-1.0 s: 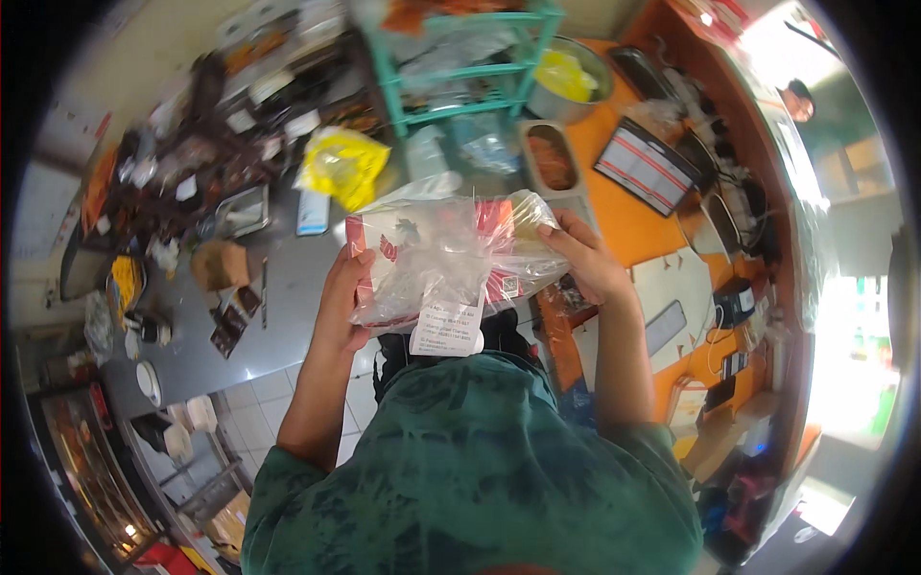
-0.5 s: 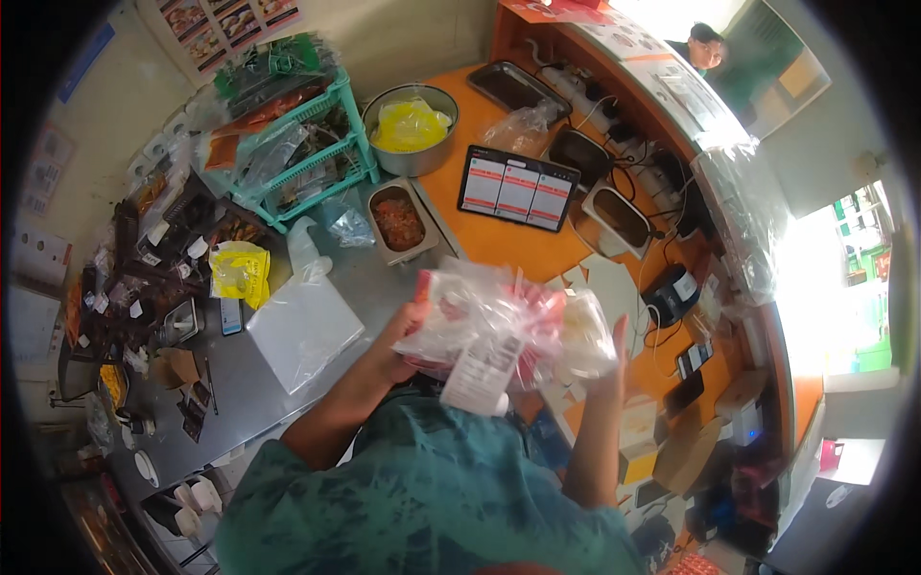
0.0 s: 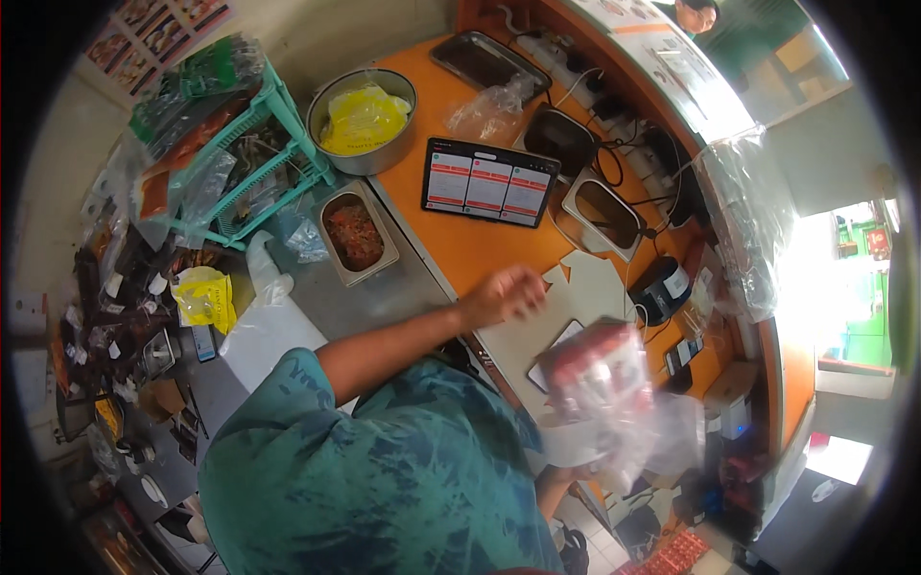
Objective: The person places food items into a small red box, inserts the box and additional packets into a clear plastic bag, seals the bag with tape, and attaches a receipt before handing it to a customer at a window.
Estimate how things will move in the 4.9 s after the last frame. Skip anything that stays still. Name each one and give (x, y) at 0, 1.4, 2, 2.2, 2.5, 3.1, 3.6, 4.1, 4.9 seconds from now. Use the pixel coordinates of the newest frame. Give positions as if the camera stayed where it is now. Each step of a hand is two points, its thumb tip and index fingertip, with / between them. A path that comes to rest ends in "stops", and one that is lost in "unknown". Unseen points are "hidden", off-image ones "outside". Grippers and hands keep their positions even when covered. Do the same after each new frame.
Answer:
clear plastic bag with red food box and receipt: (613, 397) (797, 398) (802, 343) (802, 330) stops
left hand: (527, 281)/(534, 286) (421, 208)/(413, 202) (420, 208)/(408, 199) (418, 223)/(406, 209) (447, 288)/(433, 260) (459, 505)/(522, 456) (455, 539)/(487, 506) (371, 461)/(380, 432) (365, 456)/(362, 458)
right hand: (624, 441)/(618, 403) (782, 467)/(799, 424) (792, 389)/(787, 374) (794, 372)/(792, 366) (742, 375)/(758, 368) (438, 390)/(452, 352) (253, 528)/(232, 517) (367, 396)/(363, 362) (431, 252)/(459, 219)

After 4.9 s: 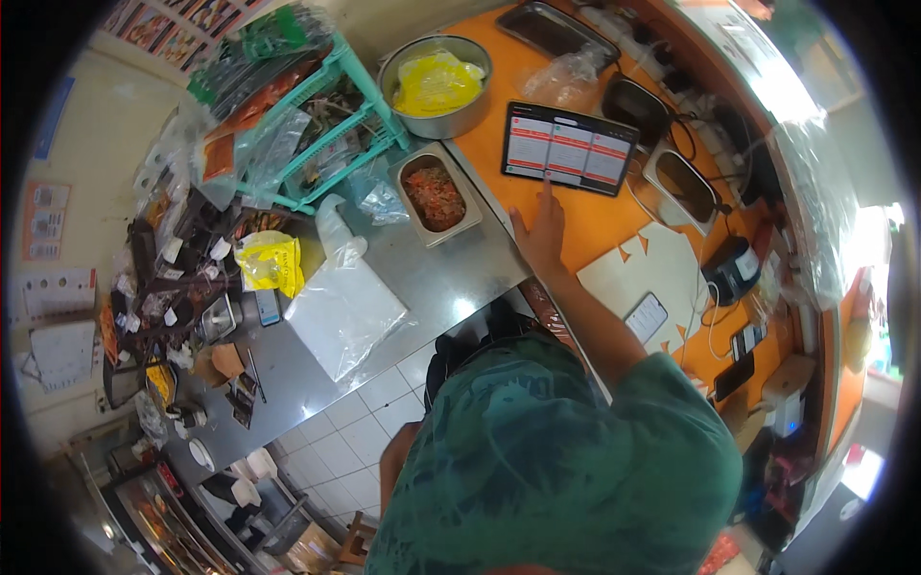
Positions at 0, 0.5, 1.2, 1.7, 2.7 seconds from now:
left hand: (428, 427)/(425, 429) (331, 426)/(347, 387) (288, 483)/(289, 472) (291, 532)/(290, 523) (505, 527)/(509, 522)
right hand: (505, 217)/(533, 184) (369, 366)/(350, 354) (278, 438)/(262, 437) (298, 546)/(302, 547) (430, 480)/(448, 481)

